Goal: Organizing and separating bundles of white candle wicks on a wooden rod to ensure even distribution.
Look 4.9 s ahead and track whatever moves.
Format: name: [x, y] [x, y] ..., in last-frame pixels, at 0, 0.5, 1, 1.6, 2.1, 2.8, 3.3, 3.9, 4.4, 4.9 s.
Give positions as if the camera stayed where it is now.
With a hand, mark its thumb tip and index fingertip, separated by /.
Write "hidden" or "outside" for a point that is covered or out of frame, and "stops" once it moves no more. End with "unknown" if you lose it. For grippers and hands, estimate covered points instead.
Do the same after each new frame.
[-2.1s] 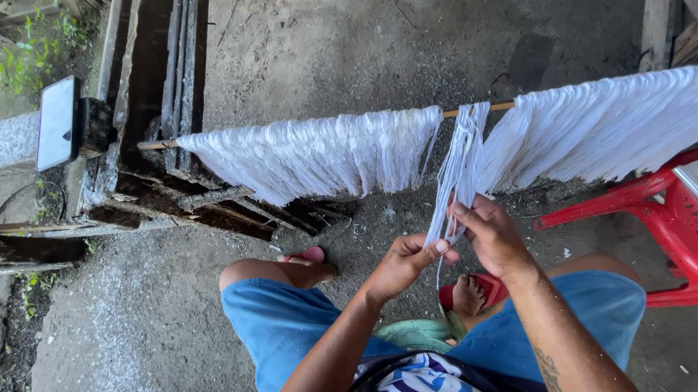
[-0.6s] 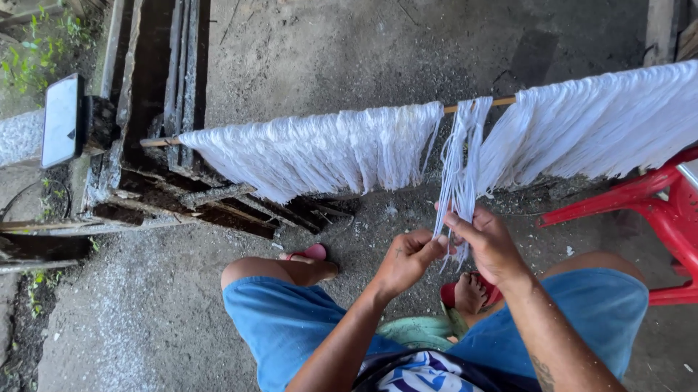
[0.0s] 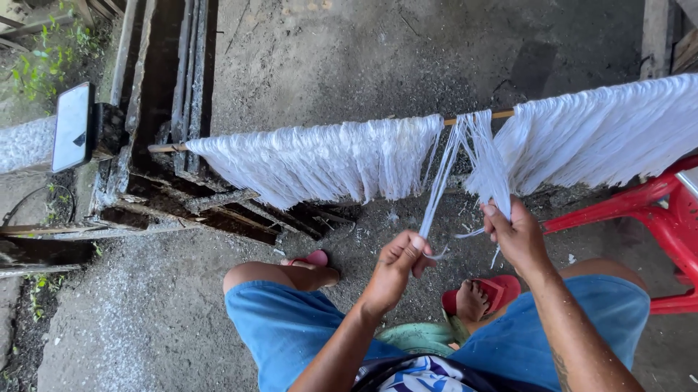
bundle of white candle wicks: [482, 169] [552, 162] hidden hidden hidden hidden hidden hidden hidden hidden
bundle of white candle wicks: hidden hidden [428, 148] [455, 141] [461, 153] [492, 172] [477, 183] [476, 188] [468, 185] [475, 180]
left hand: [419, 237]/[430, 251] [426, 257]/[424, 263] [423, 132]/[423, 109] [438, 131]/[415, 119] [421, 143]/[413, 123] [450, 198]/[444, 177] [477, 198]/[474, 190] [476, 203]/[471, 198] [452, 200]/[457, 195] [474, 150]/[466, 150]
right hand: [490, 207]/[486, 211] [572, 208]/[559, 206] [447, 145]/[449, 122] [450, 128]/[450, 129] [452, 157]/[445, 163] [469, 231]/[459, 227] [464, 229]/[458, 217] [473, 192]/[474, 194] [488, 195]/[481, 187] [466, 176]/[474, 176]

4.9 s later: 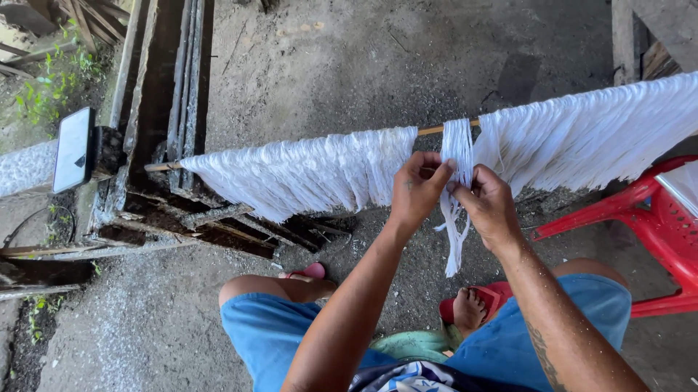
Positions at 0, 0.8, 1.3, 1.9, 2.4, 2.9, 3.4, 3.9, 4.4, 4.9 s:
left hand: [453, 163]/[447, 163] [434, 158]/[435, 164] [429, 187]/[433, 196] [434, 249]/[451, 264] [452, 216]/[448, 217] [416, 213]/[423, 216] [435, 230]/[432, 230] [412, 230]/[413, 231] [436, 263]/[429, 269] [432, 269]/[423, 274]
right hand: [449, 187]/[456, 187] [440, 148]/[439, 142] [433, 187]/[432, 193] [448, 196]/[437, 205] [448, 225]/[450, 235] [473, 216]/[468, 222] [436, 223]/[434, 223] [473, 225]/[464, 227] [438, 246]/[434, 245] [449, 257]/[447, 247]

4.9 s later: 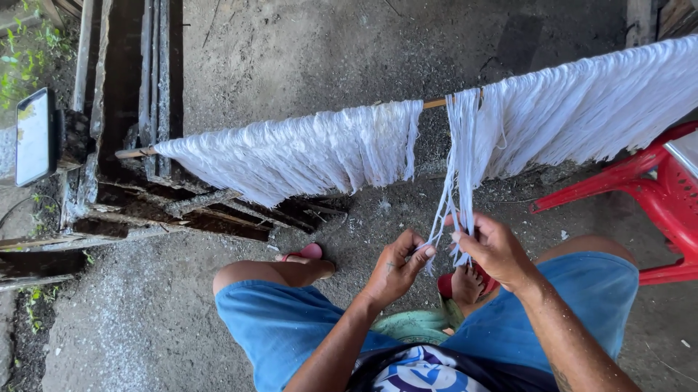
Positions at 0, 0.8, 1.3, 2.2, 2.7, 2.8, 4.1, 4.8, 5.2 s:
bundle of white candle wicks: [462, 174] [476, 168] [454, 177] [464, 179] [457, 178] [458, 177] [454, 175] [449, 174] [441, 172]
left hand: [433, 250]/[424, 256] [419, 242]/[417, 256] [429, 245]/[426, 251] [438, 248]/[432, 252] [437, 258]/[427, 253] [438, 258]/[427, 254] [426, 271]/[433, 281] [471, 232]/[463, 228] [456, 230]/[450, 230]
right hand: [451, 237]/[448, 226] [486, 209]/[481, 212] [428, 233]/[424, 233] [450, 234]/[448, 235] [437, 244]/[437, 241] [437, 245]/[436, 242] [434, 229]/[432, 244] [457, 226]/[451, 219] [467, 226]/[465, 223]

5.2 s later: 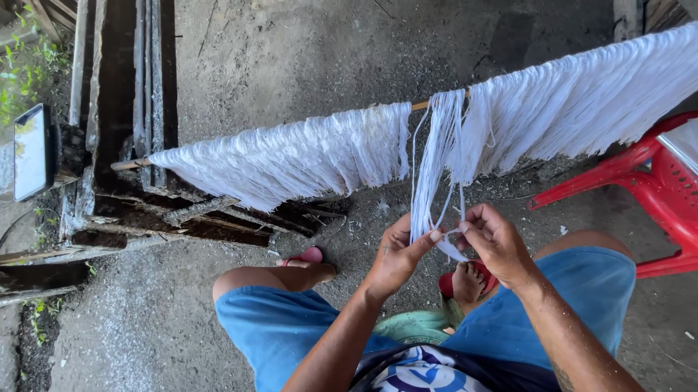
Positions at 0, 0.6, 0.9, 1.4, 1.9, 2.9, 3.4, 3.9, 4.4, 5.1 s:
left hand: [449, 232]/[443, 232] [444, 245]/[442, 238] [447, 249]/[443, 253] [450, 243]/[441, 249] [442, 247]/[436, 244] [444, 227]/[439, 231] [436, 228]/[429, 226] [411, 226]/[409, 228] [424, 228]/[420, 227] [419, 232]/[419, 237]
right hand: [461, 227]/[459, 224] [453, 242]/[454, 224] [451, 244]/[449, 227] [457, 240]/[454, 238] [445, 211]/[440, 206] [461, 186]/[446, 193] [437, 216]/[437, 214] [462, 204]/[467, 204] [432, 219]/[426, 218] [429, 211]/[426, 210]

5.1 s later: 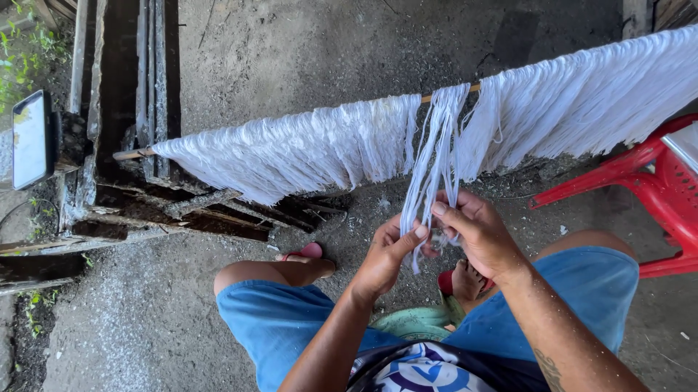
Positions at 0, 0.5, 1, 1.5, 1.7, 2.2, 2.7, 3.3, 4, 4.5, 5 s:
left hand: [426, 228]/[425, 233] [395, 196]/[407, 198] [396, 203]/[408, 222] [408, 213]/[418, 227] [414, 225]/[425, 242] [430, 244]/[437, 263] [433, 219]/[430, 215] [440, 216]/[432, 218] [428, 219]/[419, 220] [407, 205]/[409, 207] [413, 205]/[418, 202]
right hand: [436, 207]/[432, 206] [462, 202]/[462, 201] [449, 195]/[434, 191] [477, 191]/[471, 202] [450, 206]/[444, 208] [472, 182]/[468, 183] [437, 201]/[436, 199] [431, 194]/[433, 199] [413, 201]/[417, 198] [462, 194]/[455, 188] [454, 192]/[456, 191]

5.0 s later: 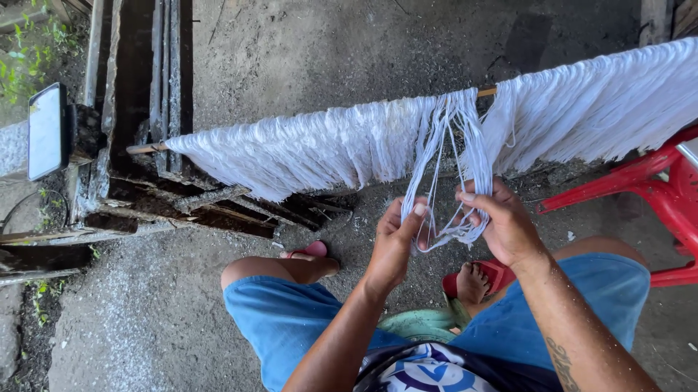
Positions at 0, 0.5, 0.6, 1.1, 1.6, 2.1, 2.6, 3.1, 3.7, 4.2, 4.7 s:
bundle of white candle wicks: [453, 163] [451, 165] [449, 167] [456, 164] [451, 168] [455, 165] [457, 166] [468, 162] [544, 143] [499, 125] hidden
left hand: [424, 206]/[429, 204] [451, 240]/[444, 252] [454, 244]/[446, 255] [428, 214]/[428, 217] [431, 222]/[427, 222] [405, 212]/[405, 212] [429, 240]/[436, 240] [422, 242]/[430, 255] [426, 271]/[430, 250] [411, 110]/[418, 91] [419, 111]/[419, 97]
right hand: [466, 195]/[468, 194] [462, 185]/[449, 195] [448, 199]/[439, 209] [463, 202]/[459, 201] [444, 209]/[438, 208] [453, 204]/[449, 214] [453, 217]/[450, 221] [469, 208]/[473, 201] [569, 190]/[558, 187] [437, 141]/[438, 117] [435, 118]/[434, 121]

